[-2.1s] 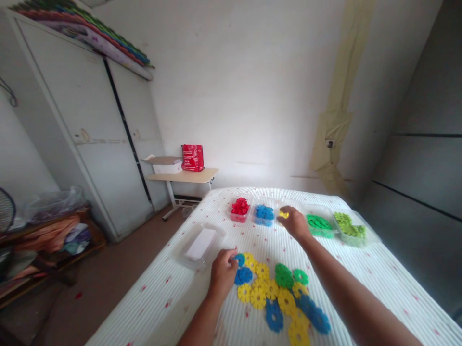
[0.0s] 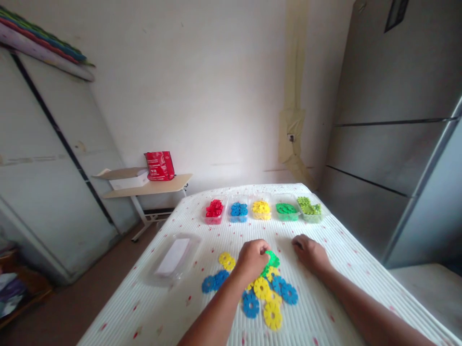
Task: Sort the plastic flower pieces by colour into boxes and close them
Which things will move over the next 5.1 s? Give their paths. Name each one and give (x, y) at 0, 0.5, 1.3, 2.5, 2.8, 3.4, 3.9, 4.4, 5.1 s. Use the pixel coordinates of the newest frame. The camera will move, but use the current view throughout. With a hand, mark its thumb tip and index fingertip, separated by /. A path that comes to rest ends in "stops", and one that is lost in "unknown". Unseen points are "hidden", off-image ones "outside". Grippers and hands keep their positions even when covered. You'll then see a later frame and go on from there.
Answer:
green flower piece: (271, 258) (276, 259) (262, 251) hidden hidden hidden hidden hidden hidden
green flower piece: hidden hidden hidden hidden (266, 255) (269, 253) (285, 211) hidden hidden
yellow flower piece: (273, 274) (273, 274) (273, 274) (273, 274) (273, 274) (273, 274) (273, 274) (276, 275) (280, 267)
left hand: (265, 256)/(270, 254) (271, 260)/(274, 255) (262, 257)/(261, 234) (224, 271)/(226, 257) (219, 270)/(225, 257) stops
right hand: (297, 245)/(294, 247) (298, 246)/(294, 247) (270, 252)/(268, 254) (264, 272)/(258, 261) (269, 262)/(264, 254) (273, 259)/(269, 254) (285, 213)/(283, 208) (279, 286)/(269, 269) (281, 263)/(278, 265)

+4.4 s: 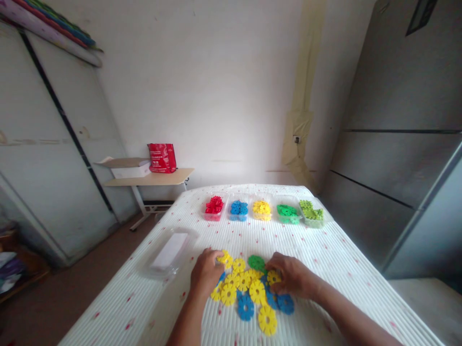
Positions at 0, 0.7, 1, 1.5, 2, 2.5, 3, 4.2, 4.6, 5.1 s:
yellow flower piece: (274, 278) (278, 270) (257, 283) (253, 292) (261, 240) hidden hidden hidden hidden hidden
yellow flower piece: (225, 259) (225, 259) (225, 259) (225, 259) (225, 259) (225, 259) (224, 261) (243, 257) (256, 260) hidden
left hand: (218, 265)/(223, 255) (219, 265)/(222, 256) (219, 265)/(222, 255) (218, 266)/(222, 256) (218, 266)/(222, 256) (217, 263)/(219, 249) (222, 261)/(220, 257) (238, 265)/(238, 237) (251, 270)/(249, 239) (224, 261)/(227, 252)
right hand: (276, 290)/(267, 272) (280, 267)/(277, 268) (265, 288)/(258, 288) (258, 303)/(256, 294) (265, 244)/(261, 237) (272, 227)/(270, 225) (292, 247)/(292, 254) (284, 246)/(280, 248) (256, 257)/(257, 256) (263, 235)/(262, 235)

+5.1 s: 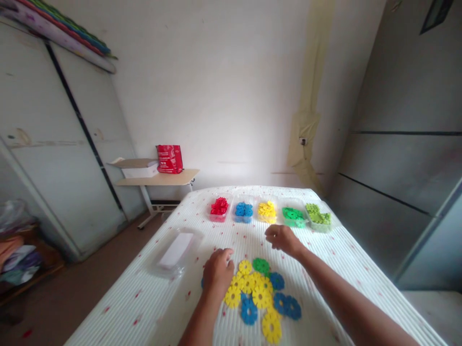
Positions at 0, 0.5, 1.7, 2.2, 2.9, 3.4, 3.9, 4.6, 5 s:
green flower piece: (261, 265) (261, 264) (263, 262) (288, 216) hidden hidden hidden hidden hidden
green flower piece: hidden hidden hidden (269, 279) (269, 279) (269, 280) (265, 268) (284, 232) hidden
left hand: (228, 262)/(232, 254) (225, 262)/(229, 257) (224, 261)/(229, 258) (229, 261)/(234, 256) (250, 271)/(258, 267) (270, 288)/(272, 276) (259, 270)/(267, 263) (250, 262)/(252, 243) (229, 259)/(233, 248)
right hand: (268, 238)/(267, 238) (267, 268)/(264, 262) (266, 271)/(262, 260) (288, 222)/(286, 214) (301, 249)/(300, 255) (300, 250)/(300, 254) (300, 251)/(297, 253) (288, 232)/(285, 233) (287, 249)/(287, 250)

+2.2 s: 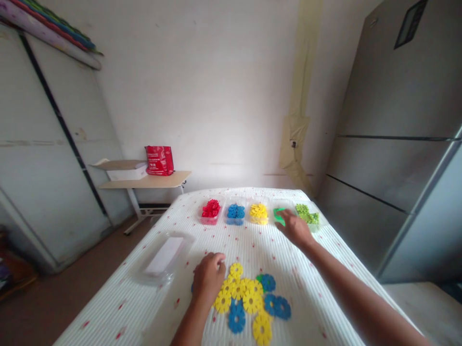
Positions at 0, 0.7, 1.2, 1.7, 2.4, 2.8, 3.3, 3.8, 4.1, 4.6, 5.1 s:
green flower piece: (260, 280) (260, 280) (261, 281) (256, 269) (275, 233) hidden hidden hidden hidden hidden hidden
blue flower piece: (271, 304) (271, 304) (271, 304) (271, 304) (271, 304) (271, 304) (272, 294) (266, 279) (260, 278) hidden hidden
left hand: (220, 264)/(226, 259) (242, 273)/(250, 269) (261, 289)/(263, 277) (250, 272)/(258, 264) (241, 264)/(243, 245) (220, 262)/(225, 250) (205, 257)/(211, 250) (208, 257)/(213, 250) (209, 257)/(214, 250) (203, 260)/(210, 253) (207, 286)/(220, 273)
right hand: (279, 222)/(277, 214) (291, 249)/(290, 254) (291, 249)/(290, 254) (291, 250)/(287, 252) (278, 233)/(276, 233) (278, 249)/(278, 250) (275, 313)/(266, 292) (270, 287)/(264, 274) (264, 287)/(260, 274) (245, 219)/(244, 210) (280, 250)/(281, 258)

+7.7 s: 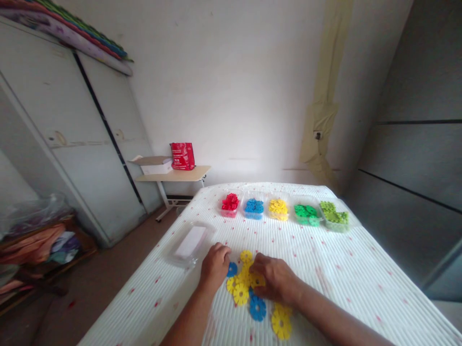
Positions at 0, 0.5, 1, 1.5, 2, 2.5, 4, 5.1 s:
yellow flower piece: (257, 281) (269, 260) (256, 267) (265, 252) (279, 214) hidden hidden hidden
blue flower piece: (258, 309) (258, 309) (258, 309) (258, 309) (258, 309) (258, 309) (264, 322) hidden
left hand: (225, 255)/(231, 254) (225, 255)/(231, 255) (225, 256)/(231, 255) (225, 255)/(231, 255) (225, 255)/(231, 255) (225, 255)/(231, 255) (258, 331)/(265, 320) (221, 262)/(229, 260)
right hand: (257, 292)/(251, 278) (271, 265)/(263, 255) (259, 278)/(253, 264) (264, 264)/(263, 249) (275, 220)/(275, 213) (294, 282)/(287, 280) (308, 265)/(303, 267) (260, 254)/(243, 252)

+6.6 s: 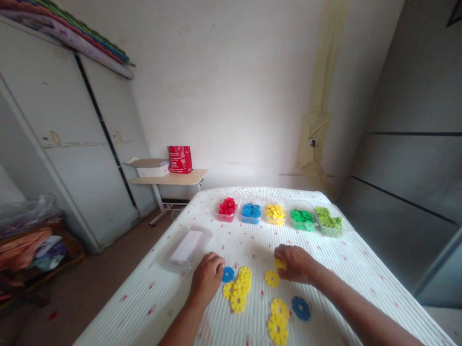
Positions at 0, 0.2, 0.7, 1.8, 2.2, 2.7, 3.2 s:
yellow flower piece: (279, 263) (269, 275) (274, 210) hidden hidden hidden hidden
yellow flower piece: (272, 279) (270, 279) (275, 212) hidden hidden hidden hidden
blue flower piece: (228, 275) (228, 275) (228, 275) (231, 270) (230, 266) (230, 266) (234, 257)
left hand: (219, 266)/(225, 265) (219, 265)/(225, 265) (219, 265)/(225, 265) (226, 274)/(229, 265) (223, 268)/(227, 267) (227, 270)/(230, 261) (232, 256)/(233, 256)
right hand: (283, 270)/(278, 262) (275, 289)/(266, 272) (273, 219)/(274, 211) (313, 267)/(312, 275) stops

